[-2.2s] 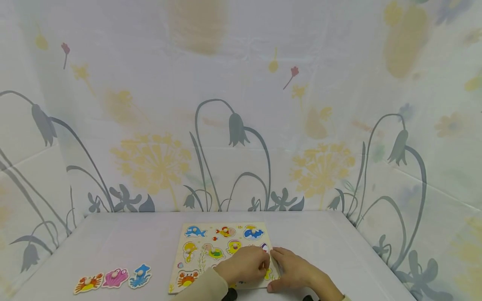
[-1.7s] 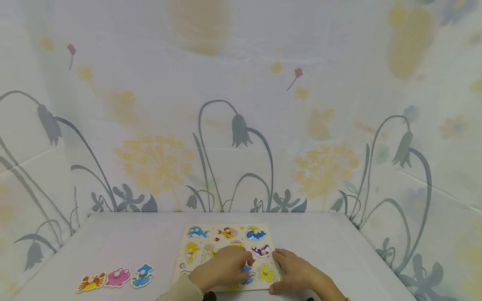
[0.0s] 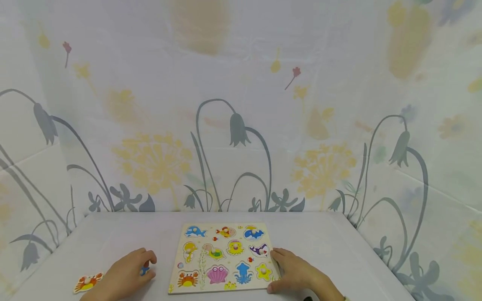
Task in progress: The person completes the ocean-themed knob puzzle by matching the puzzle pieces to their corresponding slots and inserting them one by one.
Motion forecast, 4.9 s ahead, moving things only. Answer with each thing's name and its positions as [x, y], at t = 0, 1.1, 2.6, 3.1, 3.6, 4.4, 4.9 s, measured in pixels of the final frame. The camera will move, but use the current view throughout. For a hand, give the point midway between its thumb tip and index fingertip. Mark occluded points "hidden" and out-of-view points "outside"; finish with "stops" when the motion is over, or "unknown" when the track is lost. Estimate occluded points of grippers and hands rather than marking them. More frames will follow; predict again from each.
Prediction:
blue squid puzzle piece: [144, 271] [141, 276] [190, 274] [223, 273] [241, 274] stops
left hand: [159, 269] [146, 272] [196, 269] [227, 268] [242, 270] [249, 270] [248, 270]

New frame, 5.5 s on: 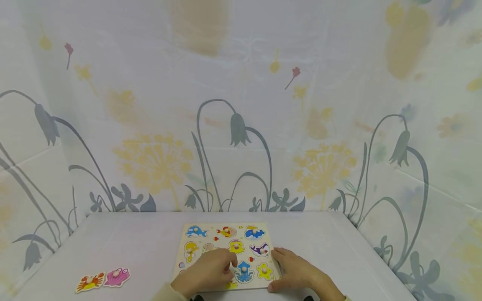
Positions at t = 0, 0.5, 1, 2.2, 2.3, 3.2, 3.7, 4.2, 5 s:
pink shell puzzle piece: [117, 278] [117, 278] hidden [119, 278] [119, 278] [130, 274] [160, 269] [190, 268] [217, 272]
left hand: [236, 271] [195, 271] [158, 272] [123, 273] [123, 273] [132, 270] [163, 265] [193, 264] [219, 268]

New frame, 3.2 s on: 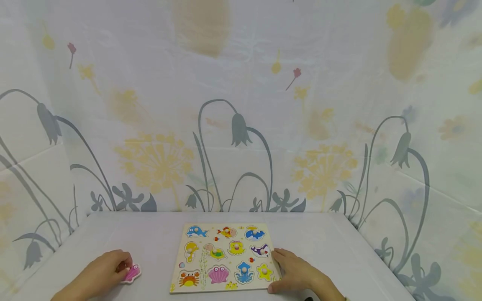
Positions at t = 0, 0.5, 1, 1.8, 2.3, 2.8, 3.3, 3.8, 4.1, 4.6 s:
pink shell puzzle piece: [130, 273] [160, 269] [190, 268] [217, 273] [220, 274] stops
left hand: [132, 270] [163, 265] [193, 264] [219, 268] [223, 271] stops

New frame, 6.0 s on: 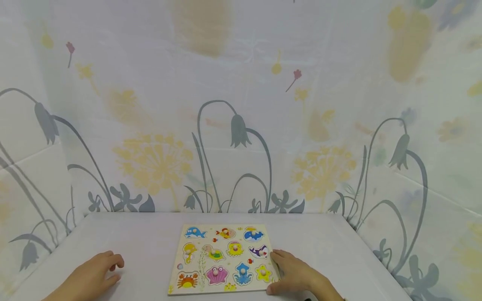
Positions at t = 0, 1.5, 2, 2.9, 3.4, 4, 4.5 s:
orange crab puzzle piece: hidden [92, 282] [118, 275] [177, 277] [190, 278] stops
left hand: [125, 273] [97, 278] [120, 273] [180, 274] [193, 275] stops

